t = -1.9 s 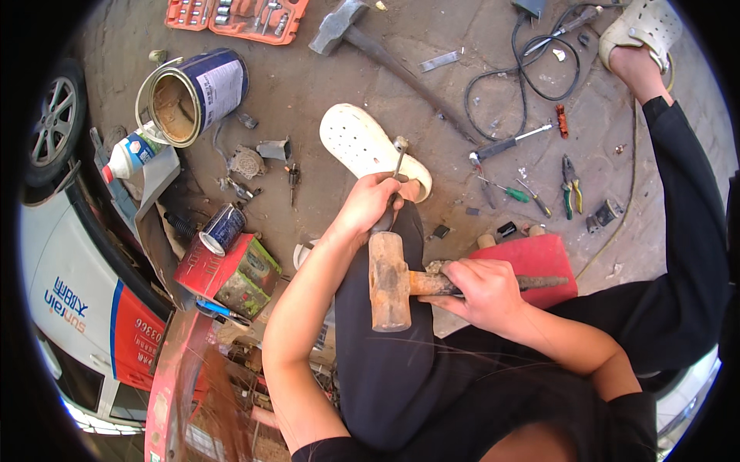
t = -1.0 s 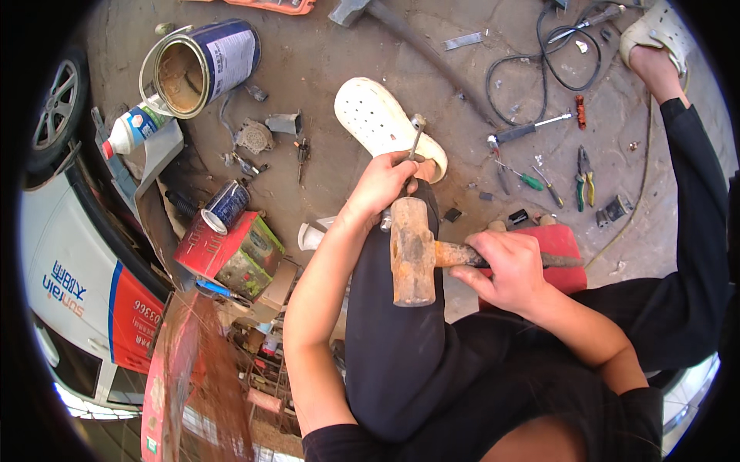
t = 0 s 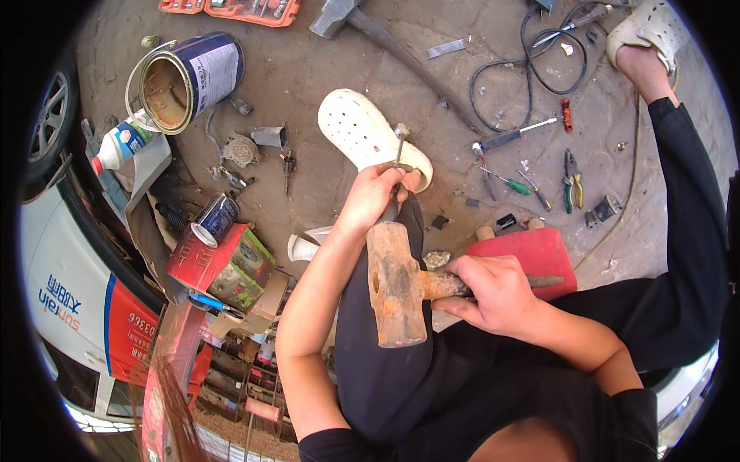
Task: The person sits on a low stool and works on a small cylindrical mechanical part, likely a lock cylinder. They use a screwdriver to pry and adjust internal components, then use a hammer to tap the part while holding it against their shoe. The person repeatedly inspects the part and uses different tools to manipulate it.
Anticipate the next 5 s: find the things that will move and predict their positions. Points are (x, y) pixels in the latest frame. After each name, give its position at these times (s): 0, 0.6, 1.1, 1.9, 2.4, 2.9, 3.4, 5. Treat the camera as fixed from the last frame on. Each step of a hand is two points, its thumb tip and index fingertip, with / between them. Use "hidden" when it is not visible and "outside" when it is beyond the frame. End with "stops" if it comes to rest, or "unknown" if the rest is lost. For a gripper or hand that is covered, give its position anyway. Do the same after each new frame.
rusty sledge hammer: (428, 284) (425, 285) (414, 337) (409, 326) (409, 338) (409, 335) (415, 325) (507, 119)
large dark-handled screwdriver: (393, 191) (381, 192) (391, 186) (391, 191) (396, 186) (397, 191) (398, 186) (431, 127)
left hand: (402, 173)/(414, 173) (394, 176)/(403, 172) (397, 164)/(407, 165) (399, 168)/(410, 168) (403, 169)/(412, 173) (405, 167)/(414, 165) (404, 162)/(413, 160) (437, 138)/(419, 131)
right hand: (433, 309)/(461, 281) (434, 303)/(465, 279) (429, 337)/(452, 307) (422, 326)/(450, 301) (423, 356)/(441, 322) (422, 344)/(444, 316) (423, 331)/(447, 306) (442, 156)/(427, 170)

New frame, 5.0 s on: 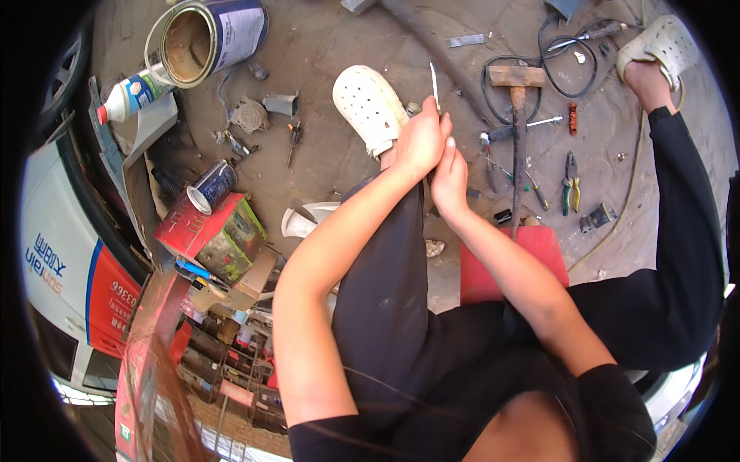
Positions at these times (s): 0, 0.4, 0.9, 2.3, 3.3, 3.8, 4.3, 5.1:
large dark-handled screwdriver: (439, 115) (441, 169) (443, 167) (429, 139) (442, 118) stops
small cylindrical metal motor: (413, 109) (413, 109) (412, 109) (405, 109) (502, 356) outside outside outside
left hand: (447, 122)/(430, 115) (413, 130)/(407, 120) (408, 122)/(400, 107) (396, 115)/(384, 104) (491, 373)/(504, 325) outside/(526, 451) (521, 459)/(520, 460) (512, 452)/outside
right hand: (451, 139)/(434, 152) (456, 186)/(453, 179) (459, 174)/(453, 174) (447, 145)/(448, 144) (531, 344)/(531, 303) outside outside outside

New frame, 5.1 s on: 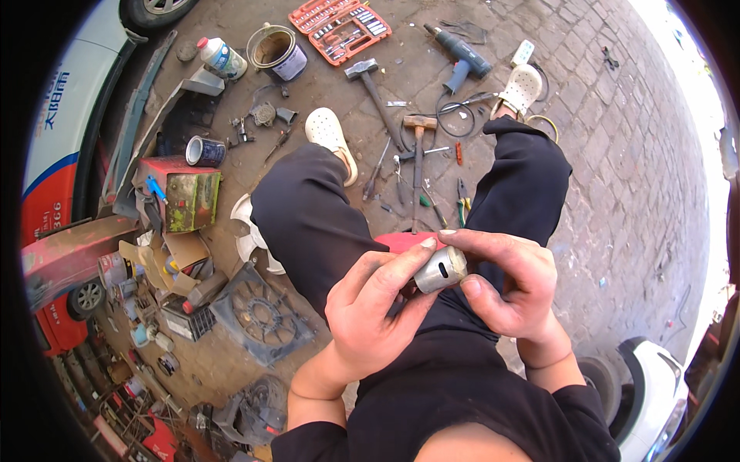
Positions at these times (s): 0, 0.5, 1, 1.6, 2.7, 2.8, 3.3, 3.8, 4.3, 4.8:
left hand: (433, 287)/(423, 246) (442, 285)/(435, 235) (432, 278)/(431, 241) (445, 282)/(430, 238) (445, 279)/(435, 251) (445, 282)/(436, 257) (437, 278)/(446, 271) (439, 279)/(450, 278) (441, 271)/(433, 256) (434, 267)/(440, 259)
right hand: (461, 276)/(453, 229) (464, 276)/(456, 233) (459, 273)/(456, 229) (468, 266)/(454, 227) (465, 268)/(460, 244) (465, 271)/(461, 247) (464, 272)/(462, 246) (465, 273)/(462, 248) (461, 276)/(461, 241) (460, 276)/(455, 236)

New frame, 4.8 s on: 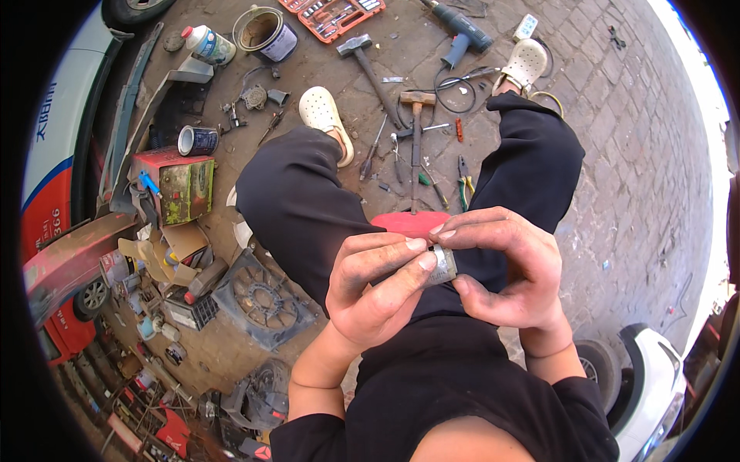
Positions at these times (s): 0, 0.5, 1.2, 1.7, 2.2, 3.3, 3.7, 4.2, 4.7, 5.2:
small cylindrical metal motor: (439, 266) (436, 260) (429, 250) (429, 249) (426, 269) (427, 240) (427, 233) (410, 220) (411, 240) (419, 249)
left hand: (430, 263)/(434, 261) (428, 250)/(425, 234) (425, 249)/(424, 224) (415, 249)/(421, 227) (425, 262)/(417, 242) (429, 258)/(413, 218) (428, 253)/(411, 210) (395, 235)/(407, 204) (395, 247)/(416, 224) (398, 256)/(432, 236)
right hand: (457, 276)/(451, 236) (447, 276)/(453, 237) (443, 268)/(448, 229) (436, 266)/(437, 226) (427, 287)/(438, 246) (442, 258)/(445, 218) (442, 248)/(439, 207) (428, 254)/(433, 209) (424, 254)/(431, 220) (439, 242)/(431, 225)

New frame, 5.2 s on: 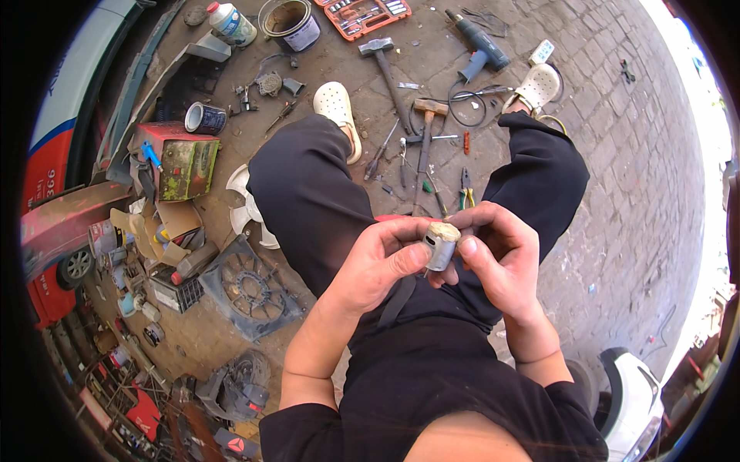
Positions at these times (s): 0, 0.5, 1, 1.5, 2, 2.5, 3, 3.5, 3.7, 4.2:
small cylindrical metal motor: (439, 246) (439, 245) (448, 247) (442, 245) (443, 257) (407, 311) (379, 307) (408, 266) (428, 271) (453, 282)
left hand: (423, 250)/(450, 236) (417, 241)/(454, 231) (437, 271)/(442, 224) (444, 267)/(432, 225) (439, 277)/(433, 246) (408, 324)/(390, 309) (381, 321)/(362, 302) (405, 307)/(396, 253) (425, 311)/(411, 255) (423, 294)/(417, 292)
right hand: (460, 241)/(452, 225) (462, 237)/(455, 223) (450, 268)/(458, 223) (453, 264)/(454, 216) (458, 268)/(441, 221) (418, 315)/(400, 275) (398, 317)/(387, 274) (409, 298)/(409, 229) (424, 299)/(426, 235) (450, 314)/(462, 250)

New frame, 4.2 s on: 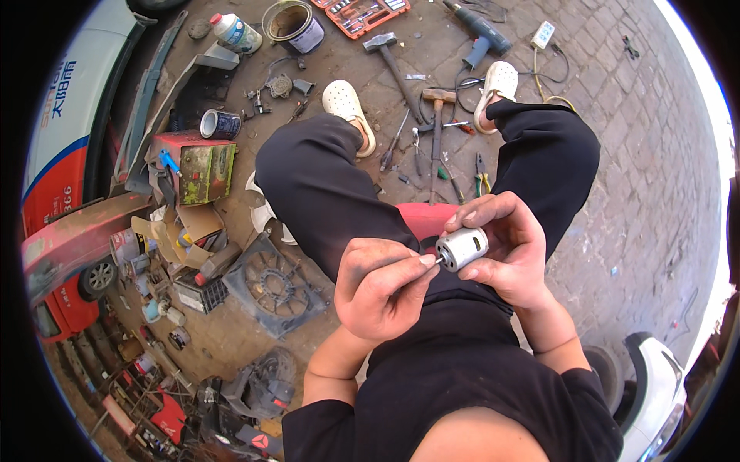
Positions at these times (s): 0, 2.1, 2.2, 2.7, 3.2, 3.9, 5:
small cylindrical metal motor: (462, 248) (447, 220) (446, 218) (404, 149) (371, 82) hidden (366, 87)
left hand: (435, 263)/(427, 258) (430, 245)/(437, 204) (431, 245)/(438, 202) (393, 179)/(402, 139) (364, 88)/(370, 74) (338, 71)/(338, 66) (371, 93)/(366, 97)
right hand: (462, 281)/(469, 217) (438, 241)/(461, 207) (437, 240)/(460, 205) (409, 170)/(422, 141) (373, 89)/(381, 87) (371, 105)/(375, 100) (435, 173)/(446, 170)

